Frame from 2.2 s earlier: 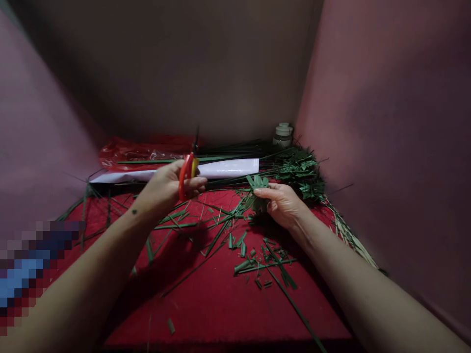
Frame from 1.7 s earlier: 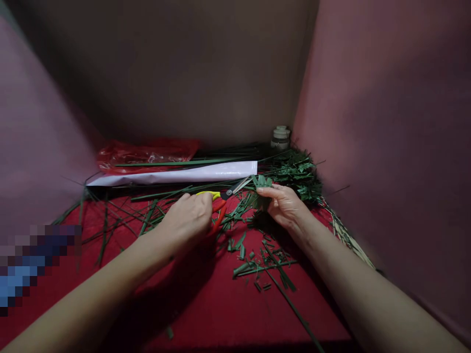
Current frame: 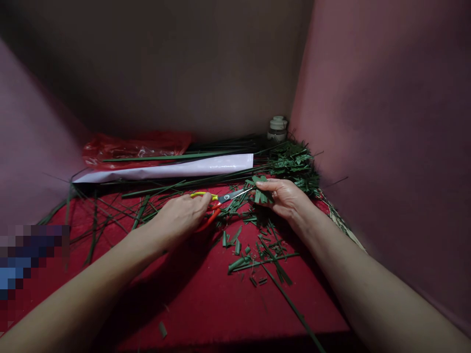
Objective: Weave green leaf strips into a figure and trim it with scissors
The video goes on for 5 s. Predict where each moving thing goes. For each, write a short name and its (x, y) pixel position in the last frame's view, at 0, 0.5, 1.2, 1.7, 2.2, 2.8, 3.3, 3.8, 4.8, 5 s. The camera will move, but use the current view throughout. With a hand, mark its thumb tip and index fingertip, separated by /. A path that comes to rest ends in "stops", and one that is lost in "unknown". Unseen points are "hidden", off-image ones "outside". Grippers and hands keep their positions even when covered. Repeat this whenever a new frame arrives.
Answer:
left hand: (203, 212)/(206, 211) (204, 213)/(207, 212) (200, 212)/(203, 213) (202, 216)/(204, 215) (208, 219)/(204, 215) (199, 213)/(201, 212) (198, 213)/(204, 211) (198, 216)/(204, 216) (210, 217)/(207, 218) (214, 220)/(211, 217)

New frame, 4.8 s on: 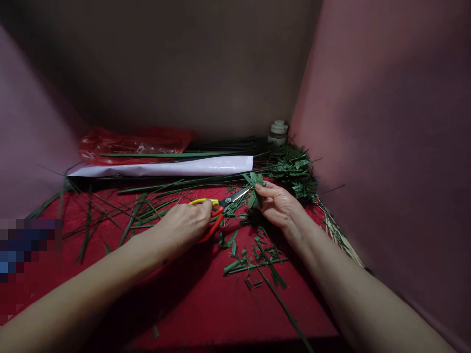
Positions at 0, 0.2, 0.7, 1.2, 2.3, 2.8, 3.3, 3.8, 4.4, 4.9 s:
red and yellow scissors: (220, 207) (221, 208) (221, 202) (221, 204) (212, 200) (216, 202) (216, 203) (219, 208) (221, 212) (212, 207)
woven green leaf figure: (255, 187) (255, 186) (261, 179) (261, 179) (256, 175) (254, 177) (253, 177) (252, 178) (253, 178) (259, 175)
left hand: (208, 219)/(205, 219) (212, 222)/(209, 218) (215, 217)/(209, 215) (216, 219)/(211, 215) (204, 215)/(200, 214) (203, 216)/(201, 212) (210, 219)/(203, 216) (214, 222)/(208, 225) (221, 231)/(217, 235) (213, 227)/(206, 230)
right hand: (253, 188)/(259, 182) (254, 188)/(260, 182) (260, 184)/(268, 176) (258, 184)/(267, 179) (256, 183)/(262, 177) (253, 186)/(258, 181) (253, 186)/(257, 181) (251, 192)/(254, 183) (251, 191)/(254, 184) (257, 183)/(262, 179)

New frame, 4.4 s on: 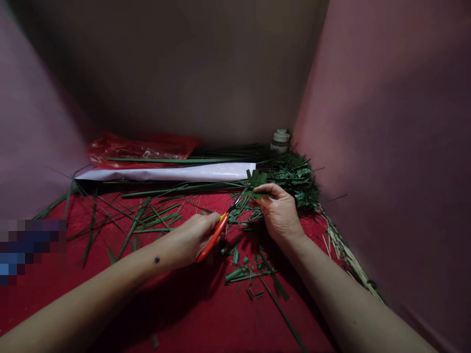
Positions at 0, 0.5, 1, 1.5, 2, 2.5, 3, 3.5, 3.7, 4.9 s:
red and yellow scissors: (224, 219) (215, 213) (218, 203) (213, 212) (206, 202) (179, 181) (168, 179) (171, 181) (173, 182) (132, 165)
woven green leaf figure: (256, 185) (262, 183) (260, 185) (265, 180) (255, 180) (242, 195) (216, 231) (207, 249) (217, 239) (266, 193)
left hand: (224, 237)/(219, 241) (217, 234)/(209, 237) (212, 215)/(207, 218) (210, 219)/(204, 219) (208, 213)/(197, 216) (194, 185)/(192, 179) (187, 182)/(184, 176) (189, 185)/(188, 179) (189, 185)/(189, 178) (159, 167)/(156, 168)
right hand: (255, 198)/(258, 191) (260, 191)/(265, 187) (258, 191)/(264, 184) (260, 190)/(262, 183) (261, 186)/(264, 190) (252, 190)/(256, 200) (246, 197)/(241, 208) (233, 193)/(231, 195) (224, 195)/(224, 194) (261, 192)/(266, 183)

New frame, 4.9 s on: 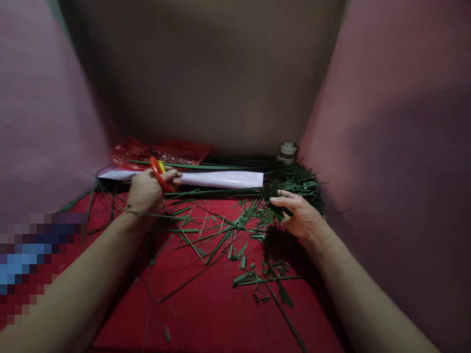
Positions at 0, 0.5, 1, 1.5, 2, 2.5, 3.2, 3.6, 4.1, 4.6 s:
red and yellow scissors: (158, 170) (228, 204) (224, 202) (223, 201) (214, 222) (226, 230) (228, 230) (228, 231) (228, 232) hidden
woven green leaf figure: (275, 202) (247, 228) (244, 216) (253, 214) (277, 198) stops
left hand: (180, 172)/(177, 173) (241, 226)/(233, 221) (241, 218)/(228, 215) (238, 215)/(228, 216) (213, 233)/(205, 238) (228, 239)/(219, 245) (230, 239)/(216, 246) (230, 241)/(217, 247) (231, 244)/(221, 251) unknown
right hand: (271, 201)/(275, 193) (253, 238)/(249, 235) (247, 221)/(246, 208) (251, 217)/(251, 214) (278, 200)/(283, 196) (276, 202)/(282, 198) (275, 202)/(279, 197) (274, 203)/(280, 200) stops

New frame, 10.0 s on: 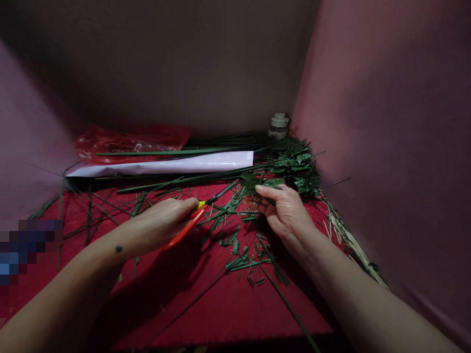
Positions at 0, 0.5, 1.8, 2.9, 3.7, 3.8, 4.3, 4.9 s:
red and yellow scissors: (201, 209) (205, 212) (207, 193) (205, 225) (212, 225) stops
woven green leaf figure: (258, 183) (258, 184) (223, 217) (264, 174) (259, 177) (259, 178) stops
left hand: (199, 217)/(196, 224) (204, 222)/(196, 227) (223, 214)/(215, 208) (208, 248)/(210, 251) (219, 243)/(215, 249) stops
right hand: (257, 188)/(267, 185) (257, 188)/(267, 185) (238, 198)/(230, 212) (267, 175)/(273, 175) (261, 179)/(265, 178) stops

